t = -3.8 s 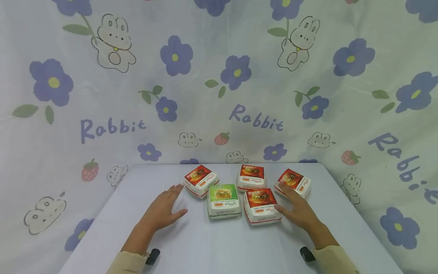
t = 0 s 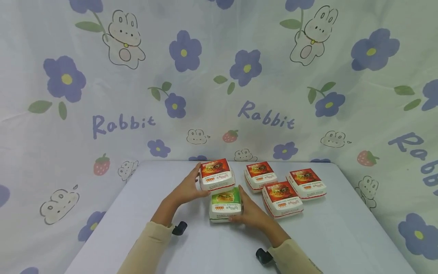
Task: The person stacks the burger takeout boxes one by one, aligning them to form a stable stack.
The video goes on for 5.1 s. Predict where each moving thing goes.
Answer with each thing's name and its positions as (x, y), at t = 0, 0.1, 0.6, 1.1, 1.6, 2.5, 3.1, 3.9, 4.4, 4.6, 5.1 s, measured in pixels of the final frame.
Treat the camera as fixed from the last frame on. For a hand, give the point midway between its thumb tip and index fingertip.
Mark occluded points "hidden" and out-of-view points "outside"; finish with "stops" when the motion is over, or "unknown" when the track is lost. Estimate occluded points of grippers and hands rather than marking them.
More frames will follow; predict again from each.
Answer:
green and white burger box: (225, 205) (225, 207) (225, 209) (222, 211) (223, 215) stops
red and white burger box: (217, 176) (218, 178) (221, 180) (219, 182) (221, 183) (222, 189) stops
left hand: (198, 179) (199, 180) (202, 182) (201, 184) (202, 184) (204, 191) stops
right hand: (227, 202) (227, 202) (227, 199) (225, 198) (229, 190) (229, 195) stops

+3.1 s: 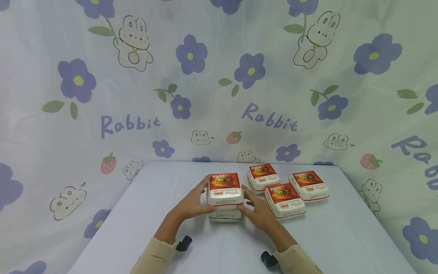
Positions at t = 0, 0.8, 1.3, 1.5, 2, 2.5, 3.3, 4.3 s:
right hand: (232, 197) (231, 197) (231, 197) (231, 197) (233, 197) (234, 198) (273, 193) (272, 203)

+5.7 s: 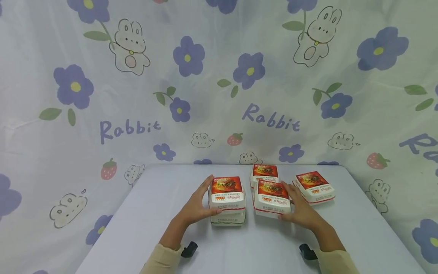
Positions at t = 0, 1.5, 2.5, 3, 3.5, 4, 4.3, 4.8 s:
red and white burger box: (272, 198) (260, 178) (242, 178) (238, 178) (234, 177) (232, 177) (229, 177) (227, 178)
left hand: (211, 193) (215, 188) (216, 185) (214, 183) (211, 183) (209, 182) (207, 182) (205, 184)
right hand: (273, 200) (261, 179) (244, 177) (240, 177) (237, 177) (235, 178) (232, 178) (231, 181)

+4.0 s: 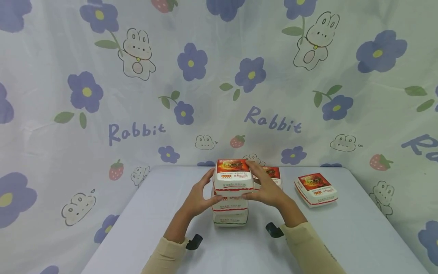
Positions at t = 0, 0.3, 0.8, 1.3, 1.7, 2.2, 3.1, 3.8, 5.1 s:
right hand: (236, 178) (233, 178) (232, 181) (232, 181) (232, 182) (232, 183) (233, 183) (235, 183) (267, 182)

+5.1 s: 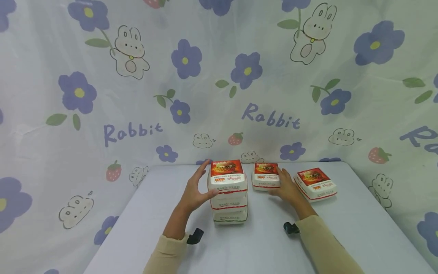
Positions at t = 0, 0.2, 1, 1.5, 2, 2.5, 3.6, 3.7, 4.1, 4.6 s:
red and white burger box: (266, 176) (266, 176) (265, 176) (266, 173) (264, 161) (263, 153) (249, 148) (246, 149) (238, 151) (234, 153)
left hand: (207, 175) (208, 175) (208, 175) (209, 175) (209, 174) (209, 174) (211, 170) (211, 169) (210, 165) (209, 163)
right hand: (266, 179) (266, 179) (263, 180) (264, 177) (264, 167) (263, 158) (250, 152) (248, 153) (240, 155) (236, 157)

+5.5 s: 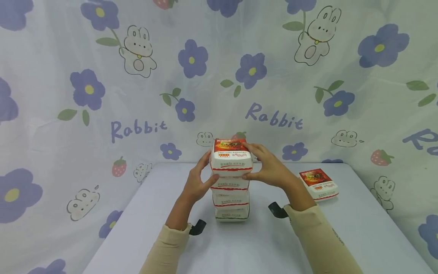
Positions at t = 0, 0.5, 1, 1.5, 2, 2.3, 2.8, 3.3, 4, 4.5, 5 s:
red and white burger box: (319, 184) (319, 184) (319, 184) (319, 184) (319, 184) (319, 184) (319, 184) (319, 184) (319, 184) (314, 185) (309, 184)
right hand: (236, 161) (236, 162) (236, 161) (236, 162) (236, 162) (237, 162) (239, 163) (256, 165) (290, 168) (307, 177) (307, 184)

